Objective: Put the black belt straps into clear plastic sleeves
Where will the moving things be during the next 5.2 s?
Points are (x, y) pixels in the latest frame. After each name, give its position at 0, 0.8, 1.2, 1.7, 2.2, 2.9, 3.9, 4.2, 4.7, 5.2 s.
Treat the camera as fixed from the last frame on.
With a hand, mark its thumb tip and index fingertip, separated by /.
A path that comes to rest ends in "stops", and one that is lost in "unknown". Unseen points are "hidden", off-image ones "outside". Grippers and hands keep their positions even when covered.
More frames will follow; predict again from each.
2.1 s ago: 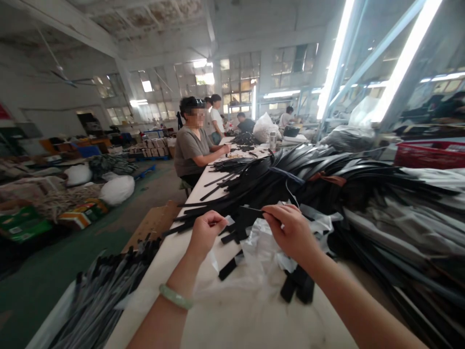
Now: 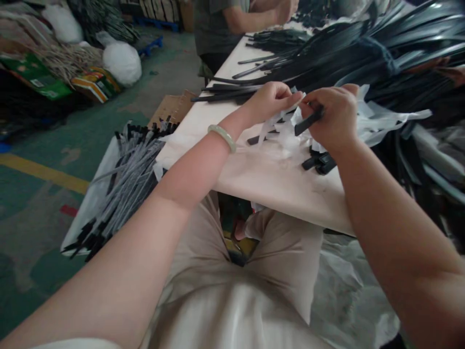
clear plastic sleeve: (270, 126) (270, 114) (273, 93) (279, 94) (274, 95) (280, 97) (270, 99) (271, 95) (262, 103) (223, 118)
black belt strap: (310, 121) (297, 120) (305, 98) (317, 74) (295, 87) (295, 94) (289, 92) (288, 93) (286, 100) (294, 104)
left hand: (304, 100)/(288, 110) (301, 95)/(292, 102) (283, 95)/(273, 99) (286, 93)/(285, 96) (284, 96)/(277, 98) (285, 99)/(282, 100) (273, 94)/(270, 97) (277, 96)/(281, 90) (270, 105)/(261, 113) (288, 115)/(268, 119)
right hand: (302, 108)/(299, 109) (301, 100)/(297, 104) (306, 100)/(321, 111) (323, 83)/(315, 96) (312, 95)/(307, 101) (310, 101)/(306, 107) (312, 97)/(311, 102) (304, 100)/(304, 106) (307, 103)/(302, 110) (311, 104)/(309, 117)

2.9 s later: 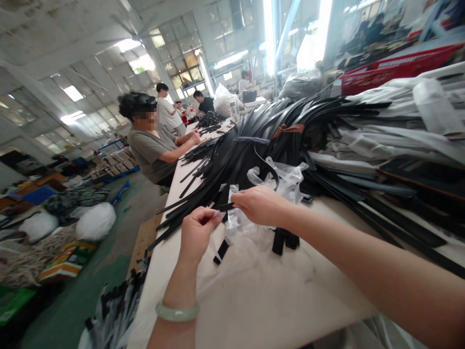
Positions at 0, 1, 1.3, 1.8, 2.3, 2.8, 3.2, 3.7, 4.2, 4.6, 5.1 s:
clear plastic sleeve: (217, 217) (212, 218) (210, 217) (208, 228) (166, 312) (175, 298) (170, 266) (180, 253) (140, 284) (91, 285) (118, 274)
black belt strap: (225, 207) (220, 207) (220, 209) (223, 214) (222, 230) (231, 220) (225, 215) (229, 222) (216, 233) (211, 223) (213, 215)
left hand: (221, 216)/(220, 216) (211, 216)/(212, 214) (214, 216)/(215, 206) (214, 227)/(212, 236) (223, 256)/(215, 258) (230, 206)/(228, 225) (222, 204)/(220, 211) (218, 200)/(221, 199) (199, 229)/(198, 242) (188, 223)/(181, 235) (192, 214)/(189, 228)
right hand: (238, 206)/(240, 209) (238, 202)/(241, 203) (234, 208)/(238, 209) (238, 209)/(240, 213) (237, 223)/(246, 226) (232, 227)/(235, 228) (228, 221)/(234, 224) (226, 227)/(226, 229) (222, 234)/(228, 239) (225, 227)/(230, 230) (230, 212)/(234, 215)

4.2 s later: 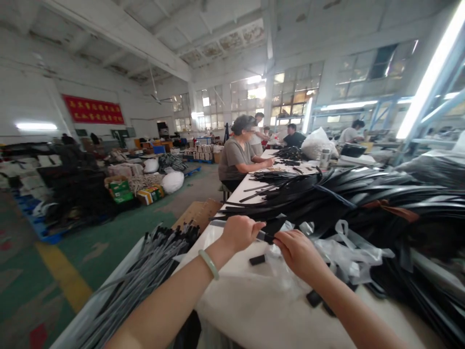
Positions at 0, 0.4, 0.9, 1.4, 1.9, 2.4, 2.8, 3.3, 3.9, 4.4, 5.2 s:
clear plastic sleeve: (212, 228) (198, 209) (206, 215) (218, 214) (225, 217) (255, 221) (117, 251) (148, 267) hidden hidden hidden
black belt strap: (267, 238) (266, 228) (269, 225) (266, 228) (264, 234) (258, 223) (117, 251) (148, 267) hidden hidden hidden
clear plastic sleeve: hidden hidden hidden hidden hidden hidden hidden hidden (266, 245) (202, 236) (261, 211)
left hand: (264, 223)/(253, 233) (260, 215)/(246, 220) (261, 213)/(251, 220) (256, 213)/(249, 223) (260, 216)/(253, 226) (247, 209)/(234, 218) (131, 186)/(122, 205) (143, 232)/(136, 239) (252, 257)/(268, 262) unknown
right hand: (276, 239)/(277, 247) (279, 237)/(280, 243) (286, 232)/(288, 236) (281, 237)/(285, 242) (273, 236)/(274, 242) (282, 232)/(278, 227) (255, 291)/(247, 282) (256, 268)/(258, 275) (272, 233)/(273, 243) (272, 254)/(269, 255) (283, 219)/(280, 223)

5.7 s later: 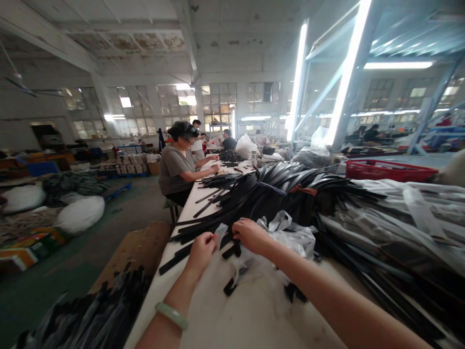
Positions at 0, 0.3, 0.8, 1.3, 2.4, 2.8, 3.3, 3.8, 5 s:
clear plastic sleeve: (219, 234) (229, 241) (233, 248) (232, 249) (226, 247) (188, 256) (185, 259) (153, 268) (181, 254)
black belt strap: (231, 236) (241, 237) (244, 245) (245, 241) (237, 247) (238, 242) (241, 245) (242, 239) (235, 237)
left hand: (219, 234)/(215, 247) (229, 241)/(231, 242) (239, 248)/(237, 253) (238, 249)/(232, 249) (225, 245)/(225, 250) (227, 242)/(227, 244) (228, 243)/(229, 245) (227, 243)/(228, 245) (216, 238)/(211, 241)
right hand: (235, 236)/(234, 237) (244, 242)/(240, 232) (247, 248)/(242, 244) (250, 242)/(247, 238) (254, 238)/(255, 243) (249, 240)/(254, 240) (253, 241)/(259, 246) (255, 240)/(258, 244) (267, 240)/(247, 232)

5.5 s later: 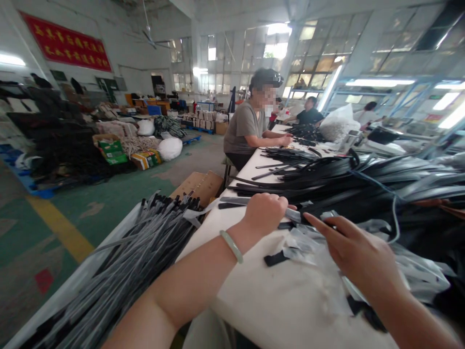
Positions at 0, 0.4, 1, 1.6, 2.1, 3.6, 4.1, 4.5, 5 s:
clear plastic sleeve: (236, 202) (233, 205) (241, 204) (248, 203) (264, 209) hidden hidden hidden hidden
black belt strap: (304, 218) (299, 217) (293, 220) (300, 216) (285, 215) hidden hidden hidden hidden
clear plastic sleeve: hidden hidden hidden hidden hidden (301, 207) (232, 208) (254, 204) (277, 199)
left hand: (294, 213)/(283, 214) (293, 207)/(280, 211) (289, 210)/(279, 216) (294, 210)/(282, 212) (286, 219)/(279, 213) (289, 181)/(288, 188) unknown
right hand: (330, 236)/(305, 217) (321, 232)/(309, 222) (310, 230)/(301, 227) (315, 226)/(316, 227) (311, 229)/(305, 229) (307, 227)/(311, 232) (320, 231)/(319, 239) (325, 247)/(330, 253) (303, 209)/(299, 207)

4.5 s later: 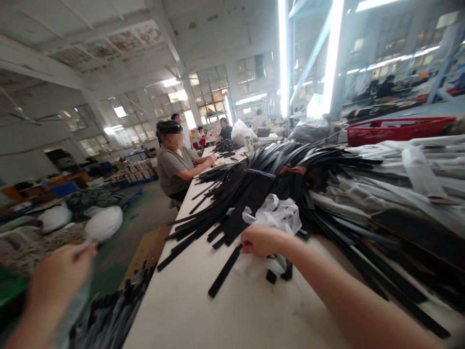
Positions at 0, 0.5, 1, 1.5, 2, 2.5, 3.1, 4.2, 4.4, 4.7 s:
clear plastic sleeve: (177, 255) (200, 233) (206, 242) (217, 239) (217, 241) (217, 241) (214, 239) (166, 270) (163, 272) (138, 284)
black belt strap: hidden (225, 227) (222, 233) (227, 231) (228, 232) (227, 231) (223, 238) (217, 230) (220, 240) (216, 231)
right hand: (243, 249)/(249, 251) (228, 224)/(225, 224) (226, 231)/(224, 232) (229, 230)/(229, 231) (233, 232)/(231, 236) (232, 234)/(232, 236) (228, 234)/(235, 236) (234, 231)/(238, 234) (227, 242)/(228, 244) (234, 235)/(236, 238)

